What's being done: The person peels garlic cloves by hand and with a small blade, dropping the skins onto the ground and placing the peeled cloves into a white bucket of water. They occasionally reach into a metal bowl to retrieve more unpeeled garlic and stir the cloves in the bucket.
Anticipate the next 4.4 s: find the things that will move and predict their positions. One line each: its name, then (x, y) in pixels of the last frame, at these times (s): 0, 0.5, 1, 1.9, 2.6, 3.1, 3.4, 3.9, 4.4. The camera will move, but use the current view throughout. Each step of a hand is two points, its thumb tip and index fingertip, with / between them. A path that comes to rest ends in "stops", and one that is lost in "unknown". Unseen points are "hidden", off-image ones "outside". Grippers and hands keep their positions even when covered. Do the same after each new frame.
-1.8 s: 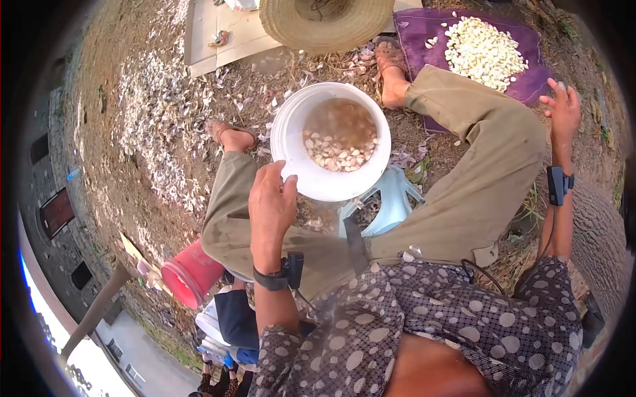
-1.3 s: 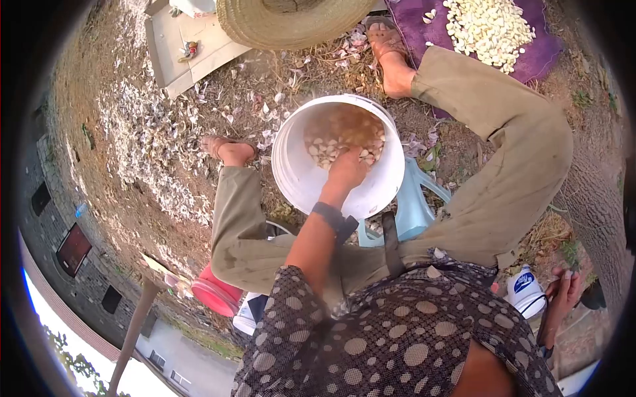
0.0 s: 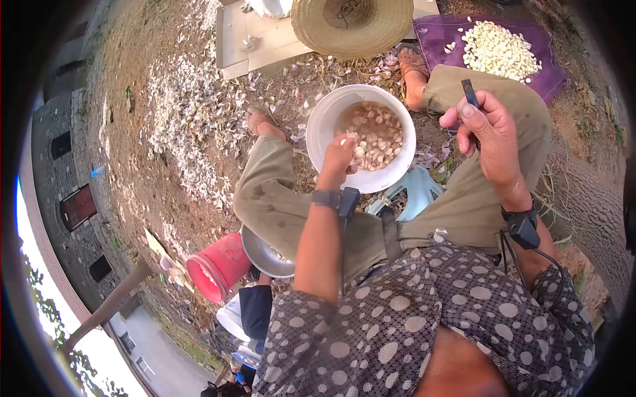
small dark blade: (469, 94) (426, 176) (390, 166) (341, 162) (355, 152) (348, 156) (352, 148) (351, 142) (358, 144)
handful of garlic cloves: (349, 140) (340, 154) (338, 174) (332, 174) (355, 175) (349, 179) (350, 178) (341, 173) (336, 179)
garlic clove: hidden hidden hidden (314, 158) (341, 156) (339, 161) (346, 164) (353, 160) (336, 162)
left hand: (355, 136)/(357, 140) (323, 142)/(341, 138) (311, 163)/(339, 158) (310, 159)/(332, 155) (342, 157)/(352, 161) (340, 159)/(348, 156) (338, 161)/(349, 152) (351, 168)/(349, 158) (332, 166)/(331, 159)
right hand: (467, 103)/(462, 114) (420, 185)/(421, 184) (382, 182)/(383, 172) (340, 175)/(339, 168) (355, 163)/(358, 160) (350, 163)/(350, 157) (349, 163)/(353, 164) (356, 160)/(356, 161) (354, 157)/(360, 151)

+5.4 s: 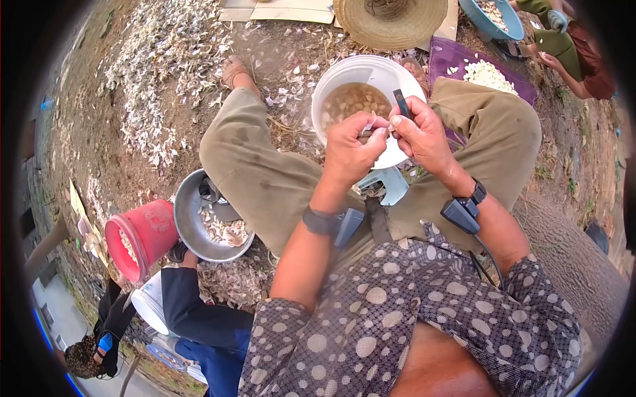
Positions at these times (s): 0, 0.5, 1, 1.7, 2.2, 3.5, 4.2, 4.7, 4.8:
small dark blade: (401, 103) (396, 104) (397, 112) (406, 112) (409, 120) (542, 102) (467, 103) (414, 113) (406, 116)
handful of garlic cloves: (366, 136) (368, 131) (363, 130) (374, 140) (369, 129) (361, 129) (369, 116) (369, 120) (374, 123)
left hand: (380, 134)/(384, 128) (379, 124)/(378, 125) (377, 126)/(380, 126) (377, 117)/(377, 123) (381, 121)/(376, 128) (364, 118)/(364, 115) (370, 111)/(375, 109) (347, 99)/(378, 102) (357, 103)/(384, 106)
right hand: (394, 118)/(396, 119) (388, 116)/(391, 120) (391, 125)/(391, 120) (394, 126)/(394, 117) (395, 131)/(399, 121) (542, 101)/(538, 102) (458, 111)/(454, 110) (406, 122)/(406, 116) (398, 124)/(397, 111)

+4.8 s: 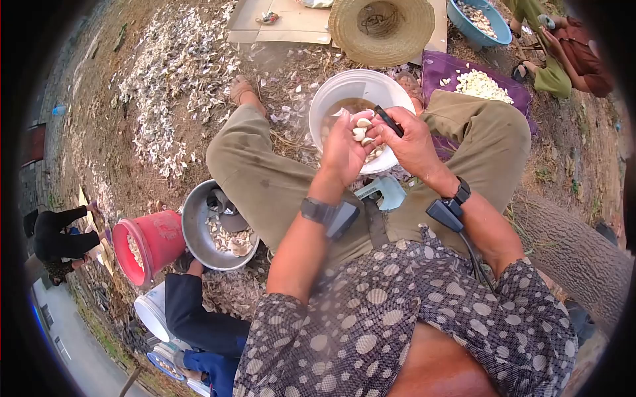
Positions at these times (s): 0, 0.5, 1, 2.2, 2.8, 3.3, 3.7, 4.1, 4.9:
small dark blade: (388, 120) (381, 114) (383, 112) (382, 116) (378, 128) (358, 128) (359, 137) (360, 125) (350, 122)
garlic clove: hidden (369, 123) (371, 125) (373, 130) (354, 129) (342, 136) (334, 144) stops
left hand: (345, 113)/(369, 114) (365, 123)/(374, 117) (368, 126)/(371, 123) (370, 131)/(369, 132) (363, 140)/(363, 140) (352, 144)/(348, 144) (347, 149)/(346, 151) (343, 155)/(339, 159) (339, 148)/(337, 157)
right hand: (381, 128)/(380, 117) (377, 125)/(379, 116) (376, 128)/(379, 124) (373, 132)/(378, 128) (376, 137)/(378, 133) (359, 140)/(360, 135) (360, 149)/(354, 142) (358, 138)/(356, 130) (347, 135)/(348, 134)

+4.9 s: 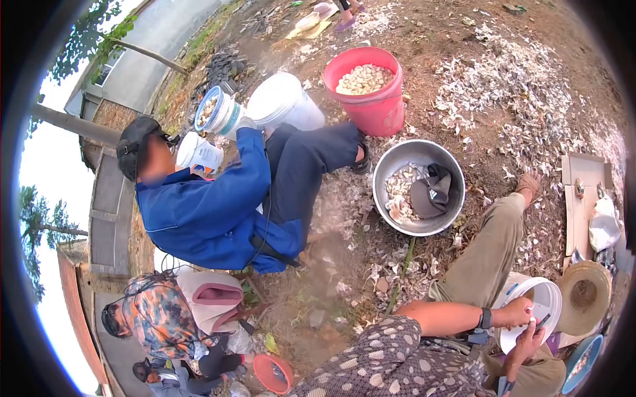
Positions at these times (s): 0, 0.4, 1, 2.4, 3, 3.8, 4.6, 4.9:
small dark blade: (543, 322) (540, 320) (540, 315) (545, 349) hidden (545, 367) (548, 329) (549, 323)
handful of garlic cloves: hidden hidden hidden (534, 299) (525, 318) (530, 311) (539, 322) (534, 330)
garlic clove: (531, 314) (530, 311) (534, 315) (537, 355) outside hidden hidden hidden
left hand: (530, 320)/(524, 319) (530, 314)/(526, 312) (531, 315)/(524, 313) (537, 299)/(538, 296) (534, 311)/(530, 316) (541, 304)/(536, 313) (549, 300)/(549, 316) (550, 310)/(547, 322)
right hand: (536, 321)/(535, 320) (535, 320)/(534, 320) (536, 320)/(535, 318) (539, 356)/(540, 350) outside (542, 366)/(544, 361) (544, 329)/(549, 325) (544, 325)/(547, 323)

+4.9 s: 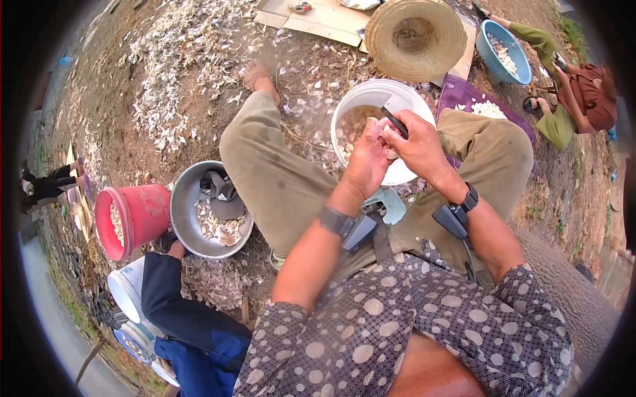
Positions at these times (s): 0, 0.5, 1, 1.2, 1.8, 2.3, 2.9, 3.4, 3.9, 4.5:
small dark blade: (394, 121) (419, 122) (509, 139) (546, 150) (475, 123) (401, 145) (401, 135) (391, 151) (382, 137) (413, 133)
handful of garlic cloves: (389, 150) (391, 156) (395, 155) (395, 154) (381, 143) (384, 165) (368, 151) hidden hidden (368, 150)
garlic clove: (384, 125) (407, 133) (499, 137) (539, 147) hidden hidden hidden hidden hidden hidden
garlic clove: hidden hidden hidden hidden hidden (385, 143) (389, 145) (379, 145) (369, 145) (400, 150)
left hand: (368, 120)/(394, 120) (395, 132)/(401, 131) (397, 139)/(400, 139) (397, 142)/(401, 138) (382, 133)/(388, 138) (385, 143)/(397, 147) (383, 144)/(387, 146) (375, 155)/(377, 156) (366, 148)/(363, 150) (371, 146)/(370, 136)
right hand: (391, 131)/(393, 123) (415, 135)/(414, 128) (501, 142)/(503, 139) (541, 148)/(543, 147) (468, 134)/(467, 125) (398, 154)/(399, 140) (395, 145)/(395, 139) (386, 153)/(382, 148) (376, 151)/(376, 139) (405, 148)/(403, 143)

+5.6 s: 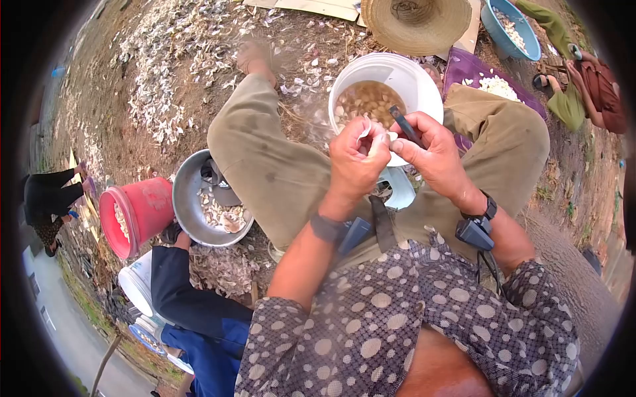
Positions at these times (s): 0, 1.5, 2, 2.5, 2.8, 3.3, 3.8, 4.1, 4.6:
small dark blade: (403, 125) (566, 172) (569, 150) (408, 133) (412, 128) (414, 133) (442, 119) (437, 136) (416, 141)
garlic clove: hidden hidden (259, 118) (395, 147) (403, 142) (404, 154) (411, 146) (406, 149) (390, 150)
left hand: (383, 136)/(380, 139) (297, 115)/(295, 101) (279, 112)/(278, 107) (402, 152)/(397, 139) (403, 151)/(400, 133) (405, 160)/(406, 143) (399, 141)/(400, 134) (397, 150)/(401, 147) (389, 154)/(390, 154)
right hand: (395, 143)/(395, 134) (561, 167)/(560, 166) (560, 147)/(562, 139) (411, 140)/(405, 143) (411, 138)/(405, 136) (415, 141)/(398, 149) (432, 130)/(422, 136) (413, 150)/(412, 139) (398, 155)/(396, 148)

